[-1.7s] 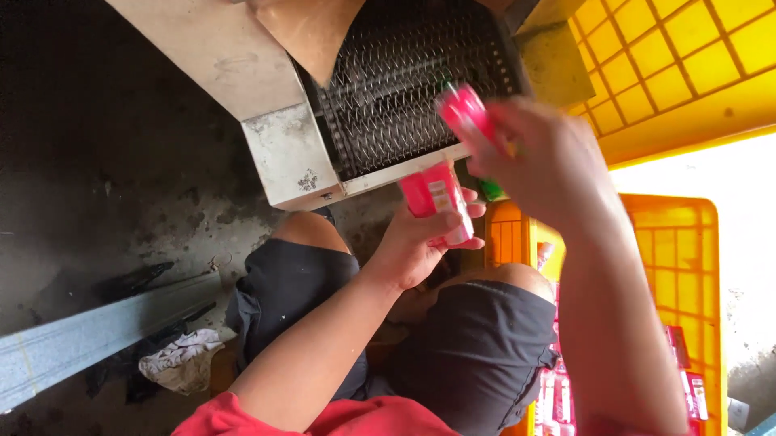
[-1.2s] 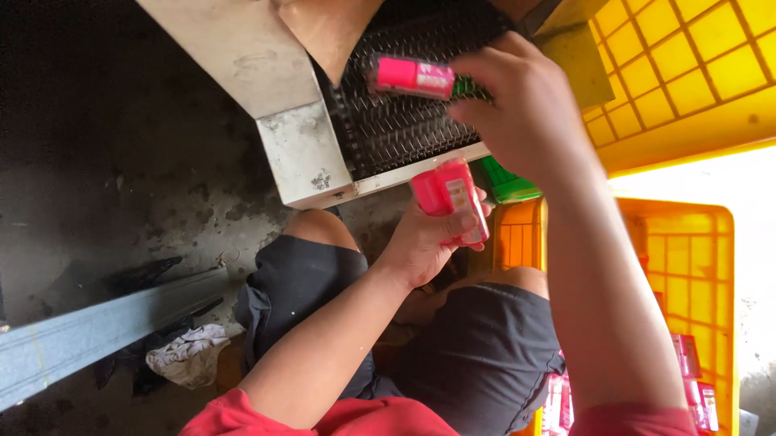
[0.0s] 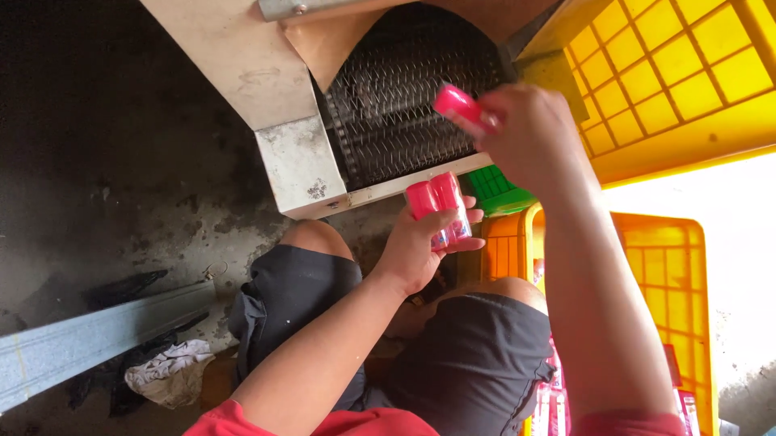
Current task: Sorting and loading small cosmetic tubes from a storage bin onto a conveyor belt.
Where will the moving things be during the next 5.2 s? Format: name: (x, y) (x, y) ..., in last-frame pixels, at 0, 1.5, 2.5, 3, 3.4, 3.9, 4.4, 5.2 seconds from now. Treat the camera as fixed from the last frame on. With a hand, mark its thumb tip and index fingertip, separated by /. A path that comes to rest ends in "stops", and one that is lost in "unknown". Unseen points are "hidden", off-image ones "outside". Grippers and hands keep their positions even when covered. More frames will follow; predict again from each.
bunch of pink cosmetic tubes: (439, 211) (445, 200) (395, 103) (442, 58) hidden hidden hidden hidden
pink cosmetic tube: (450, 206) (392, 82) hidden hidden hidden hidden hidden hidden
bunch of pink cosmetic tubes: hidden hidden hidden hidden (564, 284) (537, 267) (535, 266) (600, 288)
left hand: (461, 205)/(454, 186) (441, 205)/(441, 174) (452, 200)/(431, 179) (505, 238)/(505, 218) (576, 264)/(583, 247) (524, 238)/(515, 235) (509, 244)/(503, 236) (573, 250)/(565, 239)
right hand: (480, 139)/(480, 118) (455, 177)/(457, 137) (424, 120)/(415, 95) (644, 284)/(647, 266) (540, 270)/(552, 260) (515, 268)/(518, 262) (518, 281)/(516, 261) (579, 298)/(556, 261)

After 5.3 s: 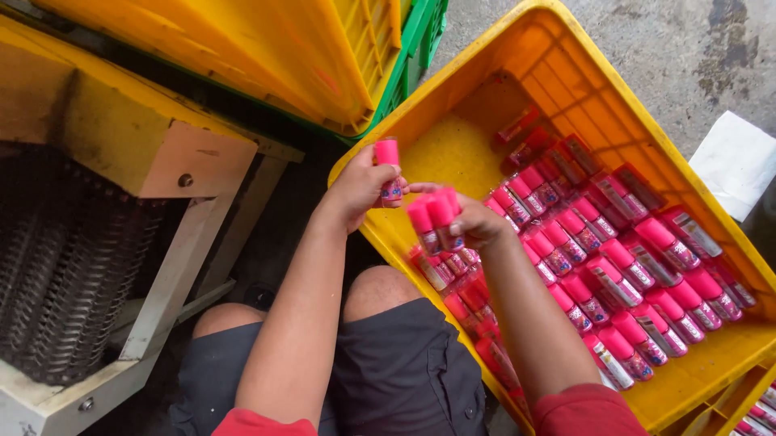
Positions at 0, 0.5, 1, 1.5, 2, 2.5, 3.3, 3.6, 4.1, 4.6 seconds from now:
bunch of pink cosmetic tubes: (434, 222) (296, 267) outside outside outside outside outside outside outside outside
pink cosmetic tube: hidden hidden (36, 407) outside outside outside hidden hidden hidden hidden
pink cosmetic tube: hidden hidden hidden hidden hidden hidden hidden hidden outside (11, 413)
left hand: (398, 170)/(394, 153) (322, 240)/(326, 206) (134, 373)/(122, 318) outside/(57, 378) outside/(24, 405) outside/(31, 371) outside/(30, 357) (21, 427)/(66, 340) (30, 429)/(40, 389) (78, 396)/(73, 372)
right hand: (455, 230)/(412, 182) (317, 254)/(361, 164) (129, 429)/(137, 334) outside outside outside outside/(41, 391) (43, 394)/(24, 364) outside (72, 430)/(61, 365)

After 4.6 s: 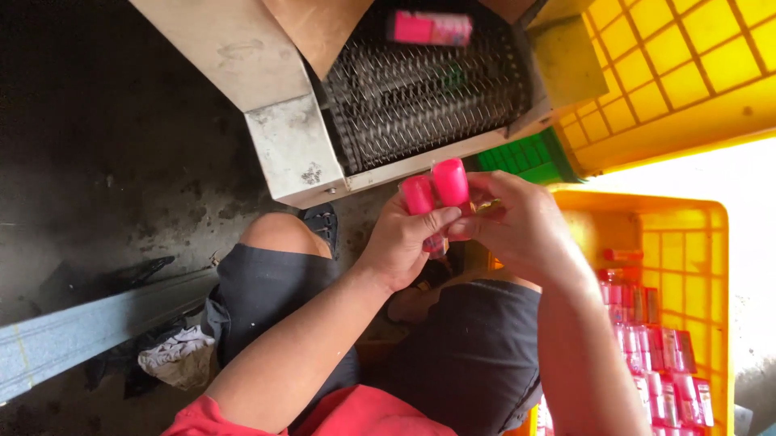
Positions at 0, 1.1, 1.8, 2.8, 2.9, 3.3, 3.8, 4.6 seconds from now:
bunch of pink cosmetic tubes: (424, 208) (446, 202) (474, 89) hidden hidden hidden hidden hidden
pink cosmetic tube: (452, 194) (440, 37) hidden hidden hidden hidden hidden hidden
bunch of pink cosmetic tubes: hidden hidden hidden (624, 279) (624, 279) (605, 266) (649, 268) (600, 244)
pink cosmetic tube: hidden hidden hidden hidden hidden hidden (720, 345) (659, 259)
left hand: (453, 213)/(447, 193) (448, 212)/(444, 175) (468, 235)/(462, 210) (611, 284)/(619, 266) (614, 286)/(618, 267) (599, 284)/(597, 264) (651, 279)/(651, 273) (609, 265)/(626, 244)
right hand: (451, 234)/(462, 186) (455, 230)/(457, 182) (557, 183)/(553, 167) (659, 377)/(685, 363) (669, 365)/(682, 355) (650, 355)/(658, 348) (681, 358)/(697, 341) (625, 281)/(662, 222)

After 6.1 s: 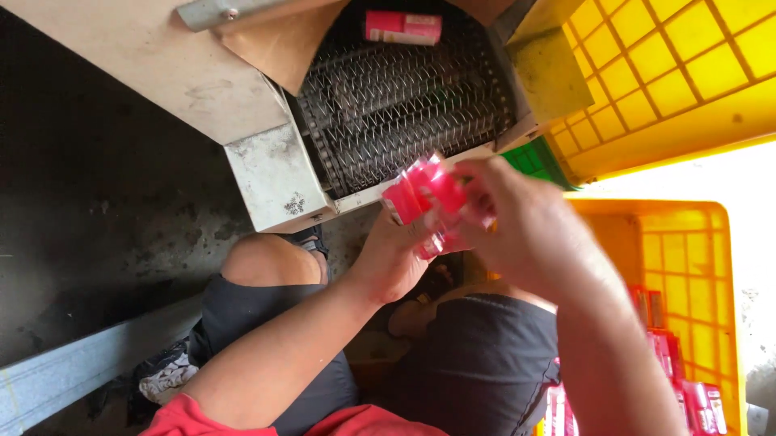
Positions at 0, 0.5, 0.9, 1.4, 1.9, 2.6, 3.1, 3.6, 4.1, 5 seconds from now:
bunch of pink cosmetic tubes: (415, 208) (427, 224) (431, 218) (421, 217) (440, 217) (387, 119) (404, 62) hidden hidden hidden
pink cosmetic tube: (451, 194) (373, 118) (368, 82) (368, 82) hidden hidden hidden hidden hidden hidden
pink cosmetic tube: hidden (441, 222) (447, 217) (468, 141) (422, 72) (374, 10) hidden hidden hidden hidden
left hand: (434, 218)/(447, 186) (439, 229)/(441, 200) (444, 228)/(444, 202) (437, 209)/(439, 195) (434, 224)/(447, 192) (450, 229)/(435, 199) (470, 250)/(468, 216) (582, 317)/(593, 286) (504, 319)/(510, 286) (525, 317)/(536, 283)
right hand: (450, 227)/(464, 176) (406, 115)/(387, 105) (463, 200)/(452, 164) (470, 178)/(477, 131) (461, 123)/(441, 76) (414, 130)/(401, 110) (624, 245)/(629, 217) (630, 337)/(641, 321) (563, 306)/(575, 304) (542, 323)/(549, 297)

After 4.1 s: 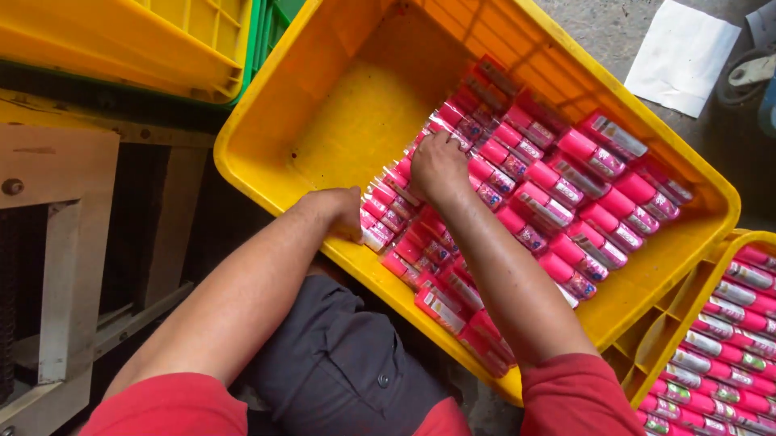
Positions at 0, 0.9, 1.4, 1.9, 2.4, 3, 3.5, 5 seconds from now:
bunch of pink cosmetic tubes: (388, 203) (389, 202) (388, 196) (385, 190) (337, 141) (162, 246) (38, 390) (26, 376)
left hand: (361, 252)/(358, 207) (372, 234)/(364, 186) (389, 237)/(359, 203) (370, 200)/(342, 169) (275, 111)/(301, 118) (23, 311)/(95, 221) outside outside
right hand: (425, 167)/(435, 152) (392, 222)/(395, 180) (386, 220)/(382, 190) (384, 204)/(377, 176) (315, 170)/(326, 128) (11, 379)/(87, 249) outside outside

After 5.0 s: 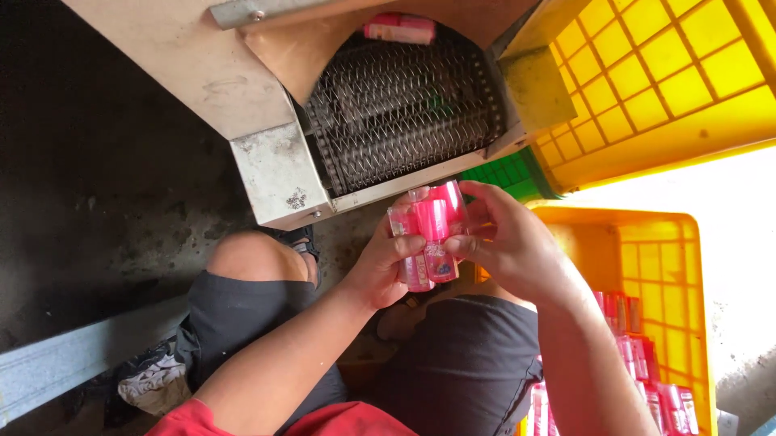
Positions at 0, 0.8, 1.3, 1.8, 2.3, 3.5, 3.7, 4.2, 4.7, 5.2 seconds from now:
pink cosmetic tube: (451, 208) (428, 98) (391, 41) (391, 41) hidden hidden hidden hidden hidden hidden
pink cosmetic tube: hidden (442, 243) (440, 228) (423, 109) (401, 77) hidden hidden hidden hidden hidden
pink cosmetic tube: hidden hidden hidden hidden hidden (439, 231) (435, 226) (438, 211) (418, 95) (415, 27)
left hand: (420, 245)/(424, 193) (415, 255)/(435, 200) (417, 238)/(429, 191) (417, 238)/(426, 192) (425, 236)/(432, 191) (445, 250)/(440, 223) (442, 251)/(435, 212) (447, 244)/(437, 212) (431, 234)/(424, 192) (437, 241)/(422, 188)
right hand: (452, 246)/(459, 191) (458, 120)/(448, 84) (442, 263)/(451, 187) (442, 126)/(428, 97) (455, 267)/(452, 221) (443, 121)/(434, 91) (457, 233)/(458, 193) (443, 234)/(452, 224) (442, 111)/(442, 88) (432, 272)/(454, 209)

